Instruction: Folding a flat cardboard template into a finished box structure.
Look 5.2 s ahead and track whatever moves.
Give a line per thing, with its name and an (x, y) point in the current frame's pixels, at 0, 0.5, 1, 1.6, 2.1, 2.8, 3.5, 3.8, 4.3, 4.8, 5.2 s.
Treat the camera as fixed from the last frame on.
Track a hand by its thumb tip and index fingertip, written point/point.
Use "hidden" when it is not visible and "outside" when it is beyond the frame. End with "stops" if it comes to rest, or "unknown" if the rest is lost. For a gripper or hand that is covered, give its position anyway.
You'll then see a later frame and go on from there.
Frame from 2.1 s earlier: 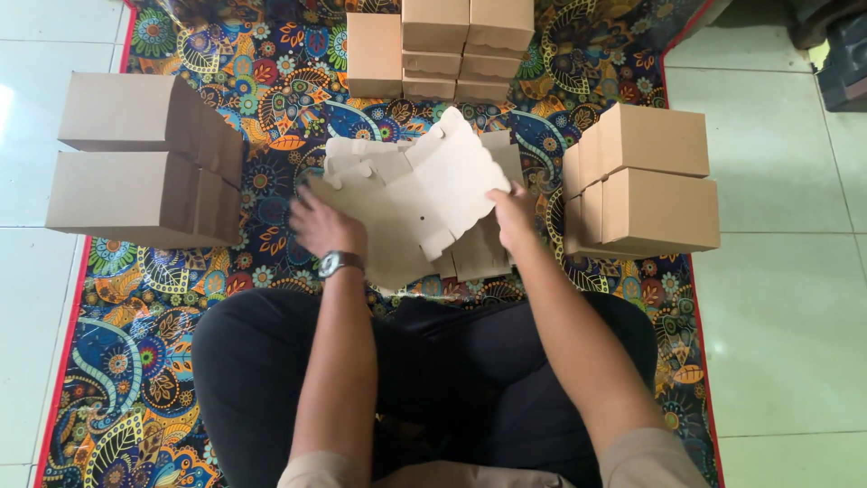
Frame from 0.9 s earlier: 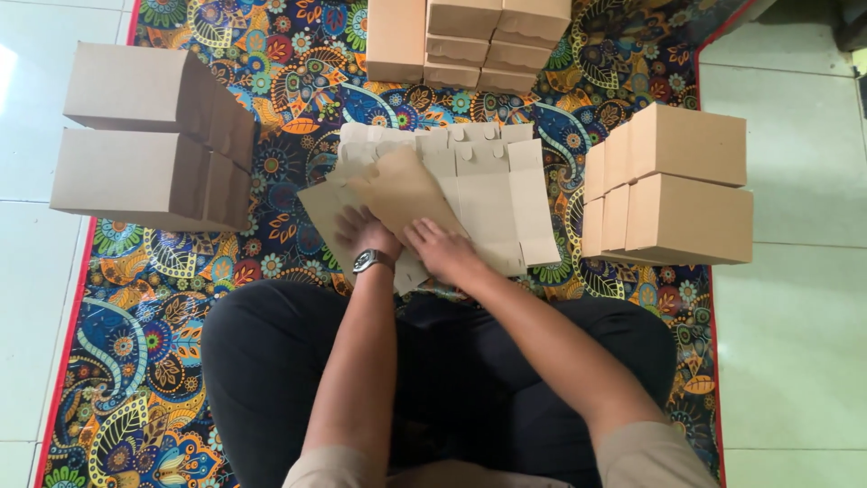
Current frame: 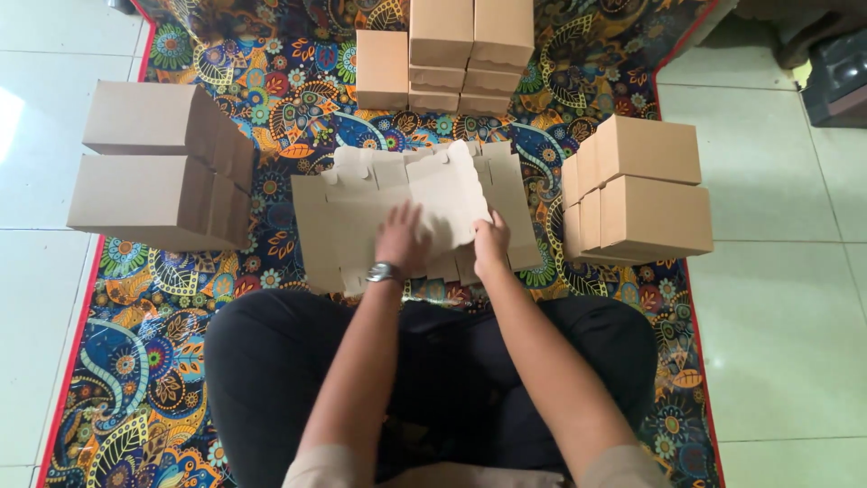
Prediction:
cardboard box template: (393, 217) (380, 228) (380, 230) (384, 233) (384, 232) (383, 235) (394, 235) stops
left hand: (423, 234)/(415, 208) (432, 264)/(430, 237) (433, 268)/(427, 238) (437, 278)/(422, 241) (434, 260)/(423, 248) (440, 257)/(420, 242) (441, 276)/(436, 239) (441, 277)/(435, 239) (444, 276)/(435, 237) (445, 277)/(431, 232) (442, 277)/(430, 226)
right hand: (473, 223)/(485, 200) (461, 240)/(452, 211) (452, 240)/(451, 223) (480, 264)/(471, 243) (474, 242)/(473, 247) (474, 249)/(483, 222) (482, 219)/(492, 192) (489, 217)/(484, 222) (467, 219)/(468, 203) (467, 233)/(451, 229) (451, 241)/(453, 228)

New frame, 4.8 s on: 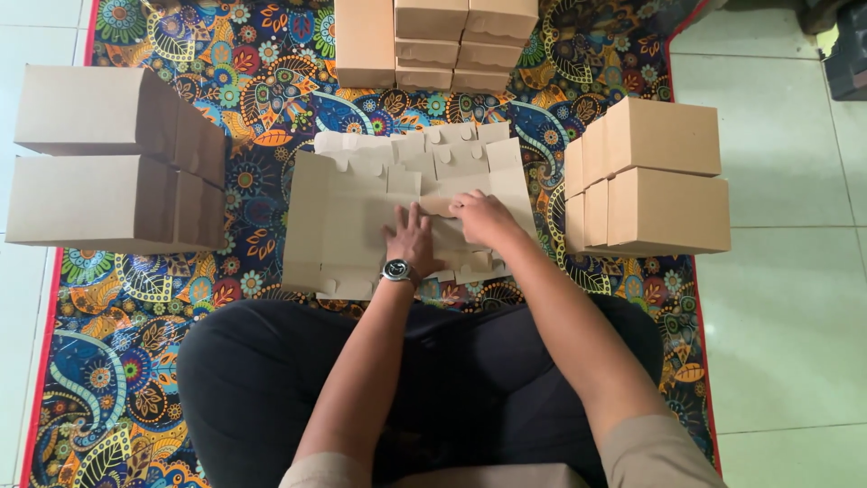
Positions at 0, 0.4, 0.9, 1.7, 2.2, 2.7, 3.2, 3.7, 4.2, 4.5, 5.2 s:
cardboard box template: (385, 225) (384, 226) (413, 226) (410, 226) (412, 228) (407, 225) (410, 226) (408, 227) (409, 224) (410, 226) (418, 245)
left hand: (445, 267)/(429, 219) (442, 267)/(428, 212) (433, 257)/(441, 220) (408, 307)/(421, 234) (421, 260)/(409, 218) (374, 267)/(380, 239) (371, 243)/(375, 235) (358, 239)/(334, 182) (337, 240)/(327, 232) (368, 238)/(349, 188) (373, 218)/(382, 182)
right hand: (468, 219)/(450, 215) (451, 228)/(453, 212) (463, 208)/(462, 184) (448, 244)/(439, 222) (449, 244)/(441, 227) (443, 246)/(439, 225) (444, 248)/(441, 227) (446, 249)/(441, 226) (445, 250)/(441, 226) (440, 241)/(440, 225) (440, 226)/(431, 231)

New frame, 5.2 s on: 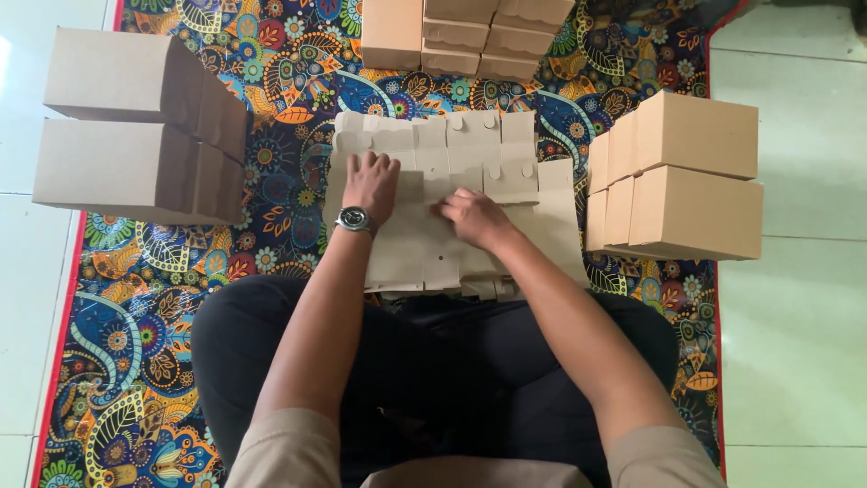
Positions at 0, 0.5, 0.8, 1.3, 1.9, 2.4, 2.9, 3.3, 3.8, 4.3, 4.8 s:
cardboard box template: (427, 230) (428, 239) (427, 238) (425, 242) (424, 223) (469, 195) (453, 156) (458, 170) stops
left hand: (384, 199)/(395, 164) (394, 251)/(398, 221) (369, 191)/(371, 168) (376, 221)/(364, 210) (379, 187)/(342, 143) (401, 169)/(415, 150) (396, 221)/(408, 218) (442, 234)/(440, 250) (409, 211)/(393, 216) (427, 214)/(426, 219) (428, 215)/(427, 220)
right hand: (450, 212)/(441, 216) (455, 219)/(439, 213) (455, 217)/(442, 215) (455, 218)/(439, 215) (483, 179)/(469, 179) (531, 129)/(515, 110) (506, 151)/(499, 137) (448, 247)/(442, 238) (436, 236)/(447, 232) (442, 222)/(444, 220) (445, 219)/(443, 221)

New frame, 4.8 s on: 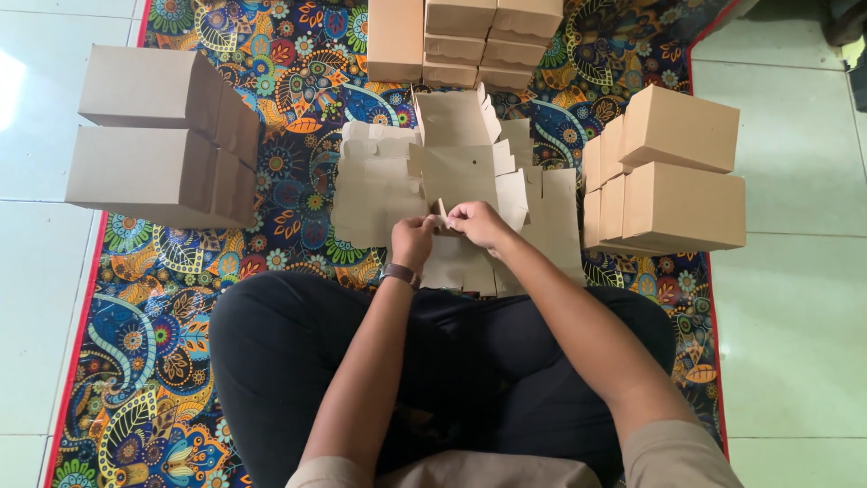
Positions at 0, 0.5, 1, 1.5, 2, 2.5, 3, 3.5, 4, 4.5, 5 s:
cardboard box template: (463, 171) (465, 172) (467, 173) (465, 172) (463, 173) (439, 165) (436, 174) (422, 163) stops
left hand: (432, 218)/(431, 223) (432, 217)/(431, 221) (436, 222)/(432, 224) (436, 215)/(437, 229) (444, 226)/(429, 220) (398, 215)/(391, 202) (457, 235)/(450, 238) (441, 221)/(446, 222) stops
right hand: (448, 221)/(446, 223) (449, 222)/(447, 224) (448, 226)/(449, 227) (447, 223)/(443, 218) (450, 229)/(438, 221) (462, 198)/(464, 187) (466, 225)/(476, 228) (459, 218)/(469, 219) (457, 221)/(463, 223) stops

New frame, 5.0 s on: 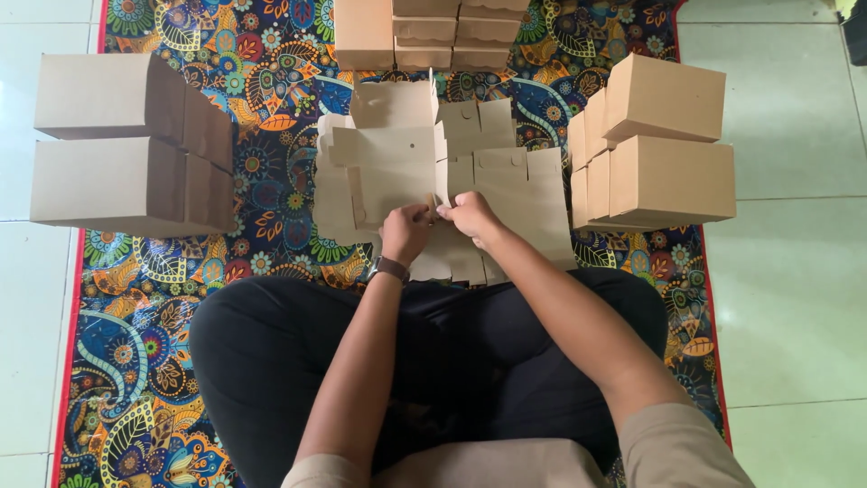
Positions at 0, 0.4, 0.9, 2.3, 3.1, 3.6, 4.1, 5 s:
cardboard box template: (396, 157) (394, 156) (397, 158) (487, 156) (507, 165) (481, 162) (473, 166) (473, 170)
left hand: (424, 217)/(427, 210) (425, 217)/(427, 210) (427, 219)/(432, 212) (464, 229)/(462, 174) (441, 201)/(448, 174) (427, 194)/(436, 194) (419, 196)/(425, 201) (424, 193)/(424, 203)
right hand: (440, 212)/(445, 214) (436, 213)/(441, 217) (436, 217)/(436, 212) (484, 127)/(496, 133) (490, 141)/(497, 136) (441, 180)/(447, 174) (436, 191)/(436, 192) (437, 190)/(438, 196)

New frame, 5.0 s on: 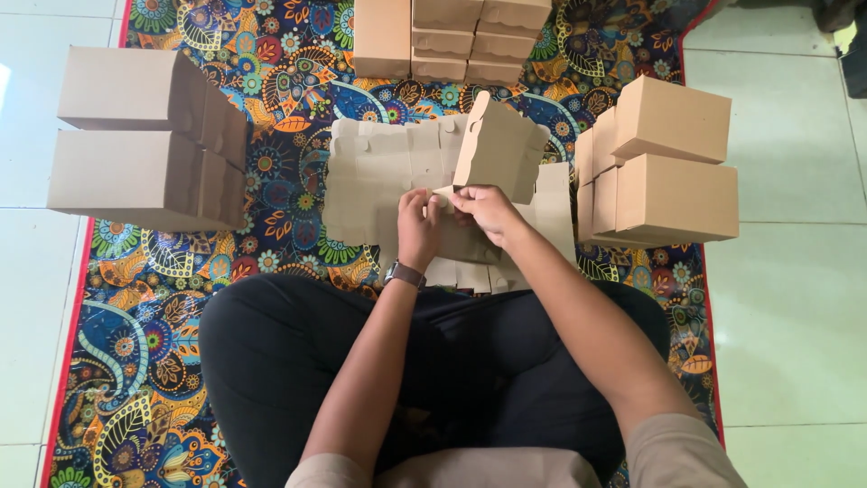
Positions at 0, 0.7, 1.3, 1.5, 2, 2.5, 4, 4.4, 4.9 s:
cardboard box template: (488, 179) (487, 180) (488, 180) (490, 177) (484, 168) (470, 162) (445, 160) (409, 197) (400, 195)
left hand: (438, 199)/(437, 208) (435, 198)/(435, 209) (435, 198)/(435, 206) (440, 201)/(439, 205) (438, 193)/(433, 205) (446, 203)/(419, 188) (438, 195)/(410, 205) (424, 176)/(416, 181) (416, 175)/(422, 181)
right hand: (451, 197)/(450, 202) (450, 197)/(450, 203) (449, 202)/(450, 206) (448, 201)/(451, 206) (444, 199)/(445, 190) (454, 214)/(440, 206) (486, 174)/(521, 149) (438, 213)/(441, 167) (456, 186)/(454, 167)

